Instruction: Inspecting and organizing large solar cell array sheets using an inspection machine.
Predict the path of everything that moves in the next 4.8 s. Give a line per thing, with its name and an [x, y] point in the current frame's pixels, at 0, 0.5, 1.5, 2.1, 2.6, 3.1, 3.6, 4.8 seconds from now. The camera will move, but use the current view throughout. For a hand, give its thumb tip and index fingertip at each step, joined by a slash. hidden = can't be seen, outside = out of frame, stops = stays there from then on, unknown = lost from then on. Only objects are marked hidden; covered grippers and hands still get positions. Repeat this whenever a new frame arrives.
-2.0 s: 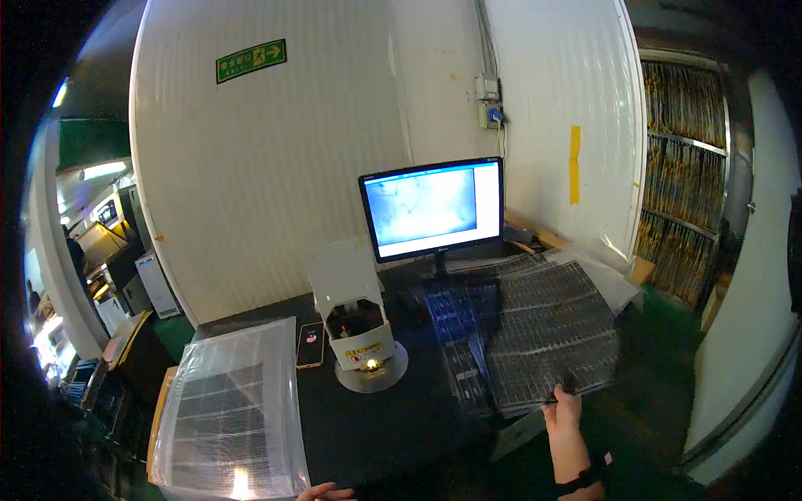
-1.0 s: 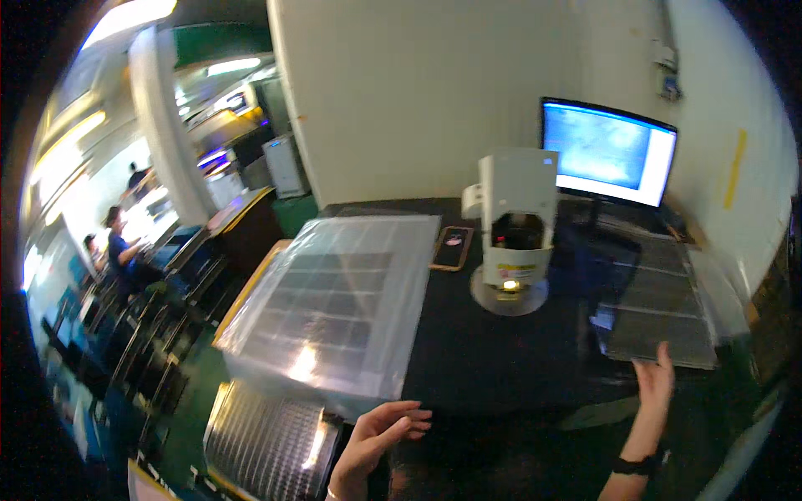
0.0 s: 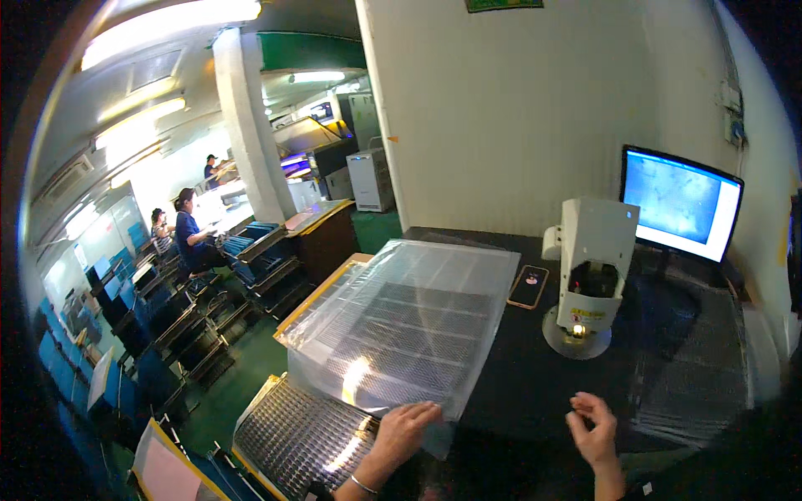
transparent patterned sheet: [414, 326] [391, 345] [400, 342] [400, 340] [401, 344] [406, 338] [420, 325] [417, 329]
clear plastic sleeve with gridded sheet: [401, 336] [401, 336] [385, 344] [386, 343] [387, 351] [376, 350] [391, 342] [383, 343]
left hand: [429, 425]/[438, 411] [318, 405]/[300, 392] [367, 408]/[380, 411] [368, 414]/[373, 415] [358, 412]/[364, 412] [343, 387]/[342, 376] [433, 410]/[410, 363] [410, 425]/[411, 405]
right hand: [571, 416]/[579, 397] [496, 413]/[493, 401] [518, 402]/[519, 400] [513, 402]/[511, 403] [515, 404]/[515, 394] [518, 404]/[517, 396] [516, 402]/[517, 390] [522, 402]/[520, 395]

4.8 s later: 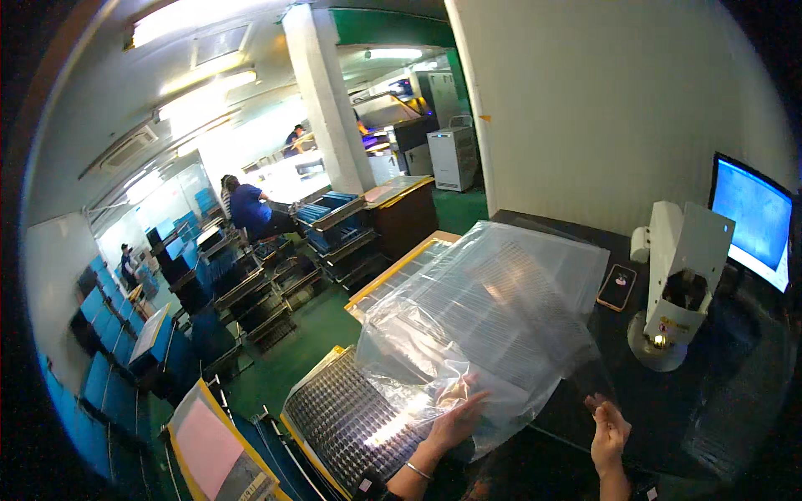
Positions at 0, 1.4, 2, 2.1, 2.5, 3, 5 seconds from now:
transparent patterned sheet: [508, 319] [551, 323] [519, 337] [522, 337] [519, 331] [574, 304] [492, 296]
clear plastic sleeve with gridded sheet: [474, 332] [491, 344] [465, 346] [467, 345] [446, 342] [301, 293] [184, 357]
left hand: [484, 419]/[488, 398] [362, 402]/[359, 410] [381, 382]/[383, 379] [384, 380]/[385, 378] [365, 373]/[367, 370] [200, 341]/[206, 334] unknown
right hand: [600, 410]/[598, 402] [597, 412]/[597, 402] [579, 425]/[572, 416] [579, 426]/[571, 416] [582, 423]/[578, 415] [611, 413]/[612, 400] [437, 451]/[435, 424]

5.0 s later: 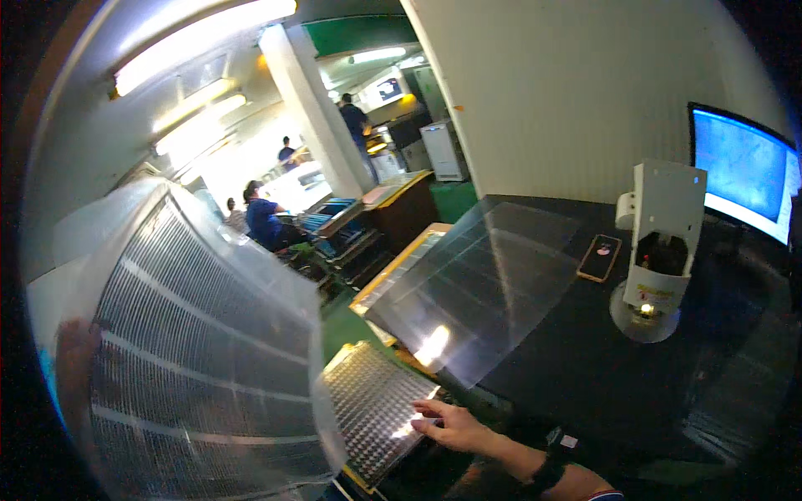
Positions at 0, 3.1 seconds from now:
left hand: [54, 350]/[61, 346] [400, 332]/[387, 314]

